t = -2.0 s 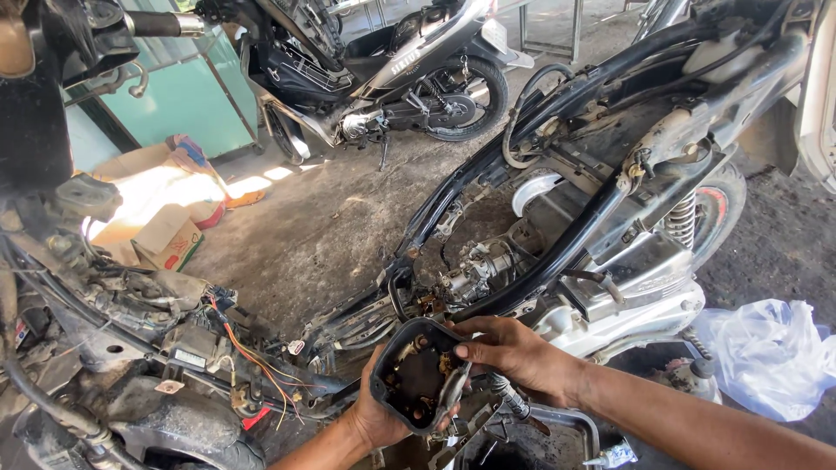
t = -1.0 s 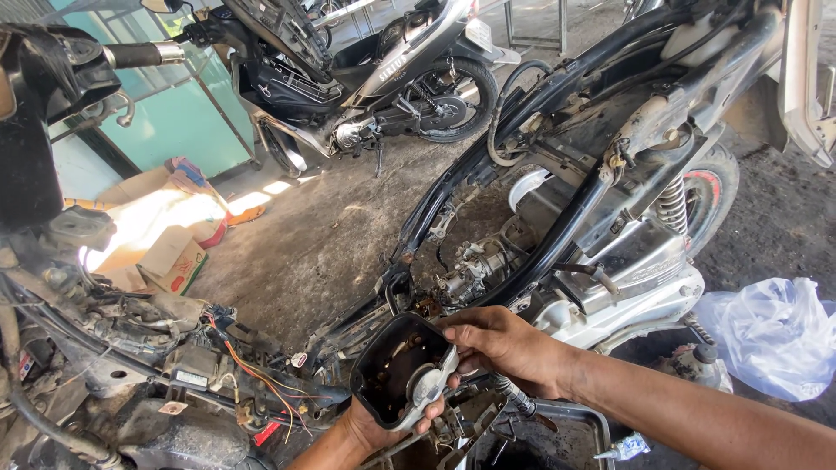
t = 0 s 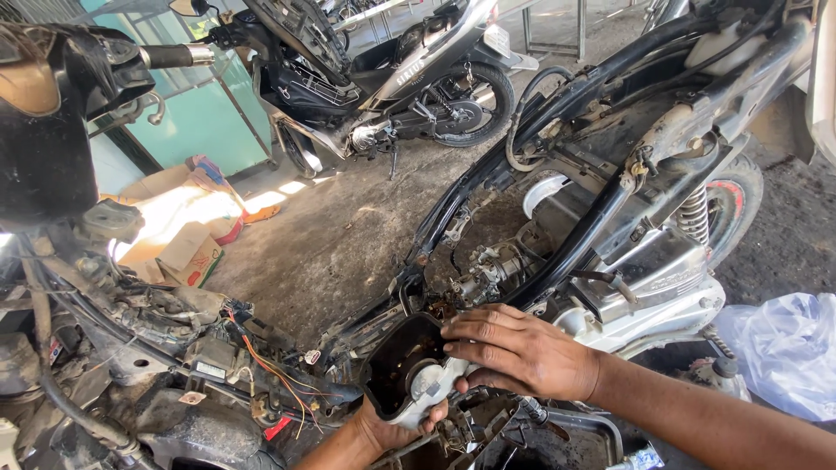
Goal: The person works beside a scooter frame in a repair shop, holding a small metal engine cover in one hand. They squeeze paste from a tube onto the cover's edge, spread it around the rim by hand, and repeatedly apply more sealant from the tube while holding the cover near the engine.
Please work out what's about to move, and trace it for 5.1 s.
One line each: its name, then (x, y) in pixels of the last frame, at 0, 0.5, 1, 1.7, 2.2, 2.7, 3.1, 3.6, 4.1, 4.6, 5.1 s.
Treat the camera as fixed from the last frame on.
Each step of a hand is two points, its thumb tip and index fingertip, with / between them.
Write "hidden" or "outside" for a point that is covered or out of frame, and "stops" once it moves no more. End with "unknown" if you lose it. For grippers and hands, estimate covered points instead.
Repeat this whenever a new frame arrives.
small metal engine cover: (413, 368) (415, 369) (422, 368) (445, 351) (453, 352) (447, 344) (449, 347) (446, 336) (441, 328) (442, 323) (441, 335)
left hand: (404, 345)/(454, 363) (401, 343)/(456, 360) (403, 344)/(456, 365) (434, 401)/(405, 333) (450, 394)/(424, 349) (448, 391)/(426, 355) (448, 394)/(426, 354) (439, 394)/(406, 329) (418, 353)/(429, 329) (421, 367)/(399, 301) (416, 377)/(400, 309)
right hand: (475, 392)/(449, 346) (475, 384)/(447, 351) (465, 400)/(433, 347) (485, 387)/(460, 318) (497, 390)/(478, 321) (484, 383)/(475, 328) (486, 383)/(473, 324) (487, 368)/(481, 327) (505, 358)/(480, 337) (499, 318)/(486, 293) (491, 334)/(478, 290)

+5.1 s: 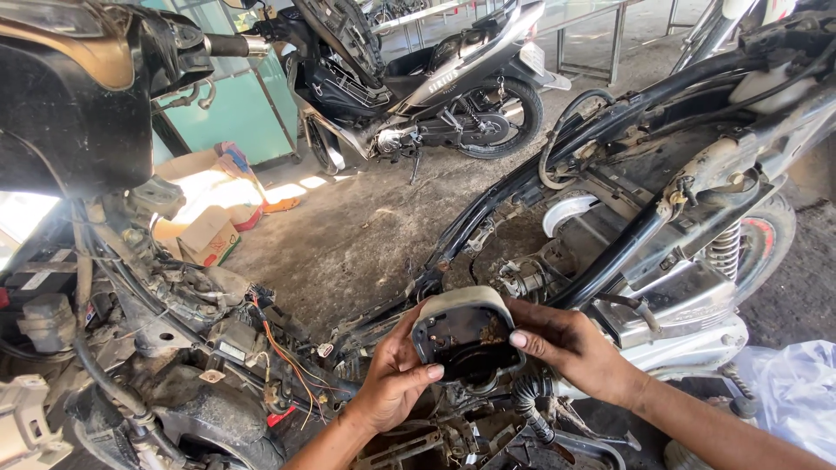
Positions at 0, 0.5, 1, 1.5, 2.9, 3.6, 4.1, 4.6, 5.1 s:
small metal engine cover: (465, 334) (448, 348) (454, 349) (463, 357) (467, 404) (451, 367) (463, 372) (453, 362) (445, 346)
silver and blue sealant tube: hidden hidden hidden hidden outside hidden hidden hidden (625, 308)
left hand: (438, 372)/(425, 306) (417, 381)/(424, 307) (425, 383)/(429, 317) (416, 329)/(434, 331) (430, 339)/(480, 373) (408, 338)/(454, 341) (420, 338)/(464, 343) (407, 331)/(465, 334) (397, 325)/(475, 336)
right hand: (517, 338)/(504, 294) (499, 383)/(492, 314) (510, 392)/(496, 322) (502, 352)/(504, 334) (507, 377)/(496, 351) unknown

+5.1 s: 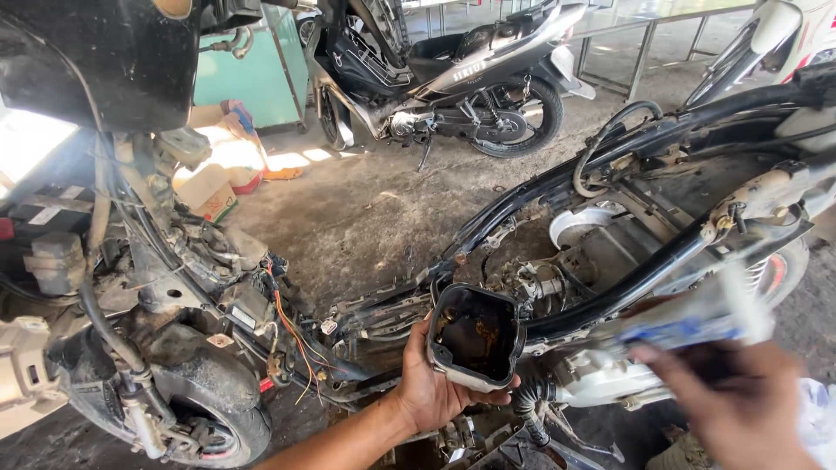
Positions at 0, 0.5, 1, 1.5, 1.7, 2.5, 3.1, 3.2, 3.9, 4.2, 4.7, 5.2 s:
small metal engine cover: (475, 337) (474, 341) (475, 339) (473, 337) (474, 337) (480, 341) (478, 338) (478, 338) (485, 342) (487, 348) (499, 358) (506, 373)
silver and blue sealant tube: (692, 320) (622, 333) (601, 334) (574, 360) (571, 357) (589, 344) (578, 366) (576, 368) (553, 367) (545, 367) (534, 367) (539, 351)
left hand: (427, 309)/(506, 331) (423, 311)/(505, 334) (425, 309)/(505, 336) (421, 308)/(502, 330) (420, 308)/(501, 328) (426, 313)/(490, 320) (426, 311)/(492, 314) (427, 312)/(491, 316) (435, 315)/(498, 324) (440, 318)/(504, 327) (454, 327)/(513, 345) (462, 334)/(521, 356)
right hand: (656, 359)/(673, 352) (579, 358)/(589, 327) (565, 357)/(576, 326) (551, 382)/(558, 352) (551, 380)/(559, 346) (567, 374)/(579, 330) (558, 399)/(570, 357) (556, 401)/(569, 359) (529, 397)/(539, 360) (519, 397)/(529, 360) (512, 396)/(519, 361) (520, 376)/(527, 344)

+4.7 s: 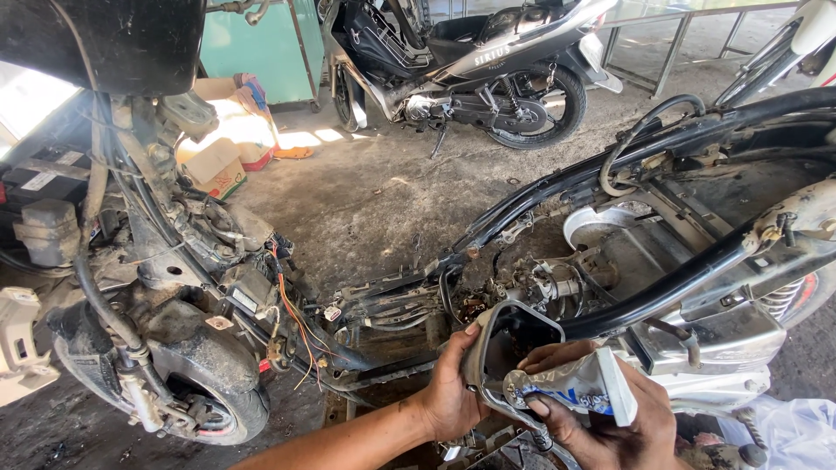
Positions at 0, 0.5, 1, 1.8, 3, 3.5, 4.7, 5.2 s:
small metal engine cover: (512, 358) (518, 375) (524, 387) (527, 393) (516, 381) (512, 374) (503, 371) (501, 365)
silver and blue sealant tube: (577, 385) (581, 368) (591, 357) (613, 329) (630, 326) (638, 328) (641, 333) (641, 341)
left hand: (467, 323)/(526, 345) (476, 331)/(535, 358) (481, 337)/(534, 358) (480, 340)/(535, 364) (468, 332)/(528, 355) (461, 328)/(521, 345) (455, 326)/(516, 341) (450, 326)/(510, 339)
right hand: (532, 404)/(542, 367) (541, 383)/(551, 349) (551, 366)/(559, 336) (576, 339)/(588, 313) (596, 340)/(610, 316) (605, 342)/(619, 317) (613, 350)/(627, 323) (612, 360)/(627, 337)

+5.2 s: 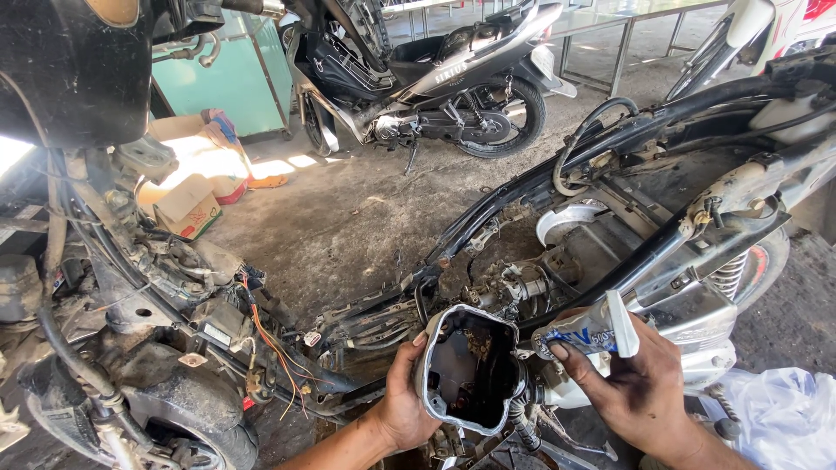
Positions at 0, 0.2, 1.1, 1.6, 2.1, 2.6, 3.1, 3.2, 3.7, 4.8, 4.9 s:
small metal engine cover: (470, 369) (466, 370) (462, 378) (457, 373) (456, 372) (452, 368) (460, 381) (460, 382) (457, 383) (464, 387) (464, 388)
silver and blue sealant tube: (588, 330) (588, 331) (579, 336) (582, 362) (592, 380) (589, 406) (589, 344) (589, 346) (598, 369) (561, 441) (557, 441)
left hand: (418, 337)/(478, 343) (413, 338)/(470, 338) (413, 342)/(472, 318) (406, 337)/(465, 311) (402, 336)/(464, 315) (396, 335)/(453, 332) (409, 340)/(473, 317) (408, 341)/(473, 319) (406, 339)/(473, 318) (410, 335)/(481, 324) (414, 338)/(481, 324)
right hand: (565, 351)/(575, 328) (564, 354)/(575, 336) (556, 365)/(565, 341) (554, 392)/(564, 354) (556, 403)/(562, 369) (554, 418)/(556, 377) (558, 375)/(569, 352) (559, 378)/(567, 352) (562, 394)/(574, 353) (553, 424)/(521, 389) (550, 422)/(522, 387)

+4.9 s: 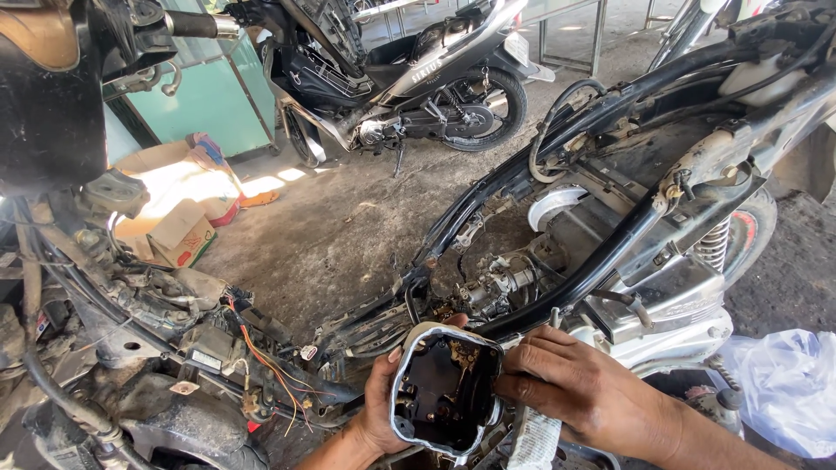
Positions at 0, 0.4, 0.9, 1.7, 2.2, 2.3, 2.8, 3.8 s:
silver and blue sealant tube: (536, 436) (535, 399) (583, 320) (525, 444) (570, 334) (569, 330) (558, 323) (578, 386)
left hand: (390, 345)/(462, 323) (393, 350)/(463, 323) (383, 349)/(459, 324) (396, 353)/(466, 324) (390, 350)/(460, 324) (387, 347)/(458, 323) (385, 349)/(453, 320) (384, 343)/(446, 314)
right hand: (529, 416)/(496, 384) (518, 386)/(509, 352) (539, 333)/(543, 330) (526, 420)/(503, 390) (537, 349)/(540, 331) (538, 345)/(544, 331) (531, 346)/(537, 323) (548, 398)/(550, 364)

